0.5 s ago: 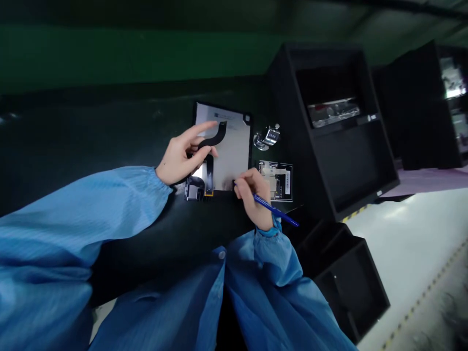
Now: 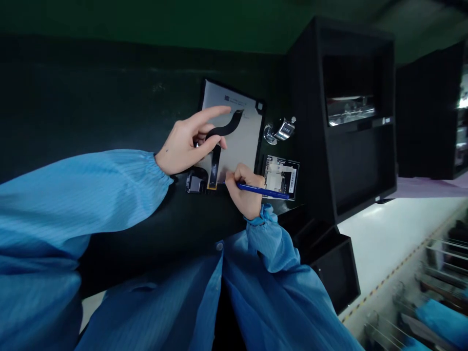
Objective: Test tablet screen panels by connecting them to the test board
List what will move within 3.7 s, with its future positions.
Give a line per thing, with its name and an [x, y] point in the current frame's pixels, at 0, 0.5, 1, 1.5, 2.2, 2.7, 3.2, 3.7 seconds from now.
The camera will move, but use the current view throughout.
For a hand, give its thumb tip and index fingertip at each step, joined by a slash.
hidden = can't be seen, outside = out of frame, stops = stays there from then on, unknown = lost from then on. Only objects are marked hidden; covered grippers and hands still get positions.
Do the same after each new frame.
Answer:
tablet screen panel with flex cable: [232, 142] [231, 141] [231, 139] [231, 139] [231, 139] [231, 139] [231, 139] [230, 154]
blue pen: [263, 191] [278, 189] [300, 212] [279, 215] [286, 195] [284, 193] [300, 201] [256, 200]
test circuit board: [281, 178] [281, 178] [281, 178] [293, 181] [276, 179] [273, 178] [274, 180] [279, 179]
right hand: [229, 171]/[241, 188] [247, 159]/[253, 171] [272, 169]/[290, 185] [282, 176]/[289, 194] [283, 169]/[281, 168] [273, 174]/[280, 168] [297, 170]/[290, 158] [239, 200]/[263, 148]

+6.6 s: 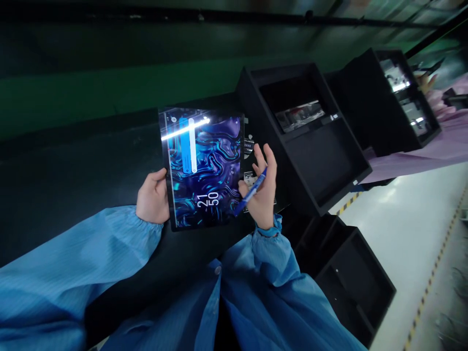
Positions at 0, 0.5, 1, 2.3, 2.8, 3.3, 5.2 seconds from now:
tablet screen panel with flex cable: [204, 168] [208, 171] [213, 176] [215, 183] [213, 187] [212, 194] [209, 181]
blue pen: [251, 192] [259, 192] [270, 157] [282, 194] [260, 165] [266, 149] [298, 159]
right hand: [235, 177]/[267, 143] [236, 180]/[279, 140] [258, 125]/[259, 135] [235, 174]/[253, 190] [239, 161]/[254, 109] [252, 127]/[242, 111] [276, 135]/[271, 113]

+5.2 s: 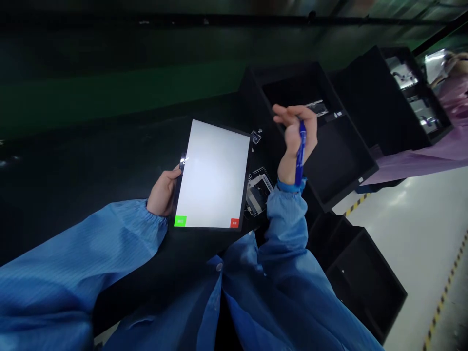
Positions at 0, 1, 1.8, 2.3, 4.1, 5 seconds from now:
tablet screen panel with flex cable: [213, 176] hidden [195, 174] [196, 173] [123, 71] [27, 85]
blue pen: [301, 153] [273, 195] [260, 213] [247, 212] [267, 173] [284, 187]
right hand: [279, 130]/[274, 109] [259, 175]/[254, 176] [247, 201]/[246, 196] [244, 202]/[244, 195] [269, 148]/[265, 144] [289, 154]/[278, 161]

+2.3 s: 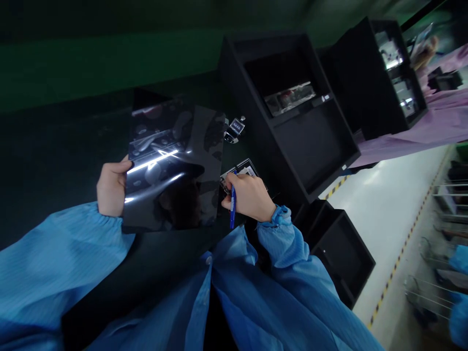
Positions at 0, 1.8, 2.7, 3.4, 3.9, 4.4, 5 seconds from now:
tablet screen panel with flex cable: [175, 168] [54, 35] outside stops
tablet screen panel with flex cable: [283, 86] [283, 86] [287, 80] [204, 76] [172, 162] [179, 171] [179, 160]
blue pen: [233, 207] [252, 166] [270, 180] [266, 199] [239, 205] [245, 203] [215, 207]
test circuit board: [240, 179] [239, 192] [239, 192] [243, 193] [240, 181] [241, 179] [228, 176]
left hand: [132, 165]/[127, 164] [99, 55]/[104, 53] [278, 102]/[293, 100] [146, 61]/[135, 40] [136, 179]/[128, 169] unknown
right hand: [230, 196]/[229, 190] [253, 137]/[248, 133] [275, 143]/[263, 152] [246, 180]/[246, 171] [220, 195]/[229, 170] [227, 194]/[237, 171] [172, 190]/[189, 194]

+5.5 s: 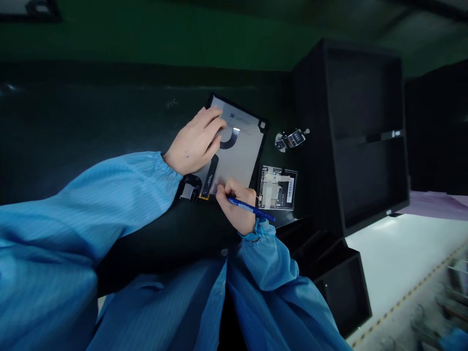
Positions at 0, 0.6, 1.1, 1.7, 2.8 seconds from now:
tablet screen panel with flex cable: [230, 151] [227, 161] stops
blue pen: [251, 209] [252, 151] [308, 182] [289, 195] [279, 193]
left hand: [220, 136]/[231, 130] [216, 133]/[227, 130] [266, 171]/[267, 166] [255, 187]/[255, 184] [256, 188]/[257, 187]
right hand: [219, 186]/[231, 200] [245, 135]/[248, 131] [284, 161]/[296, 173] [283, 178]/[283, 179] [267, 188]/[273, 178]

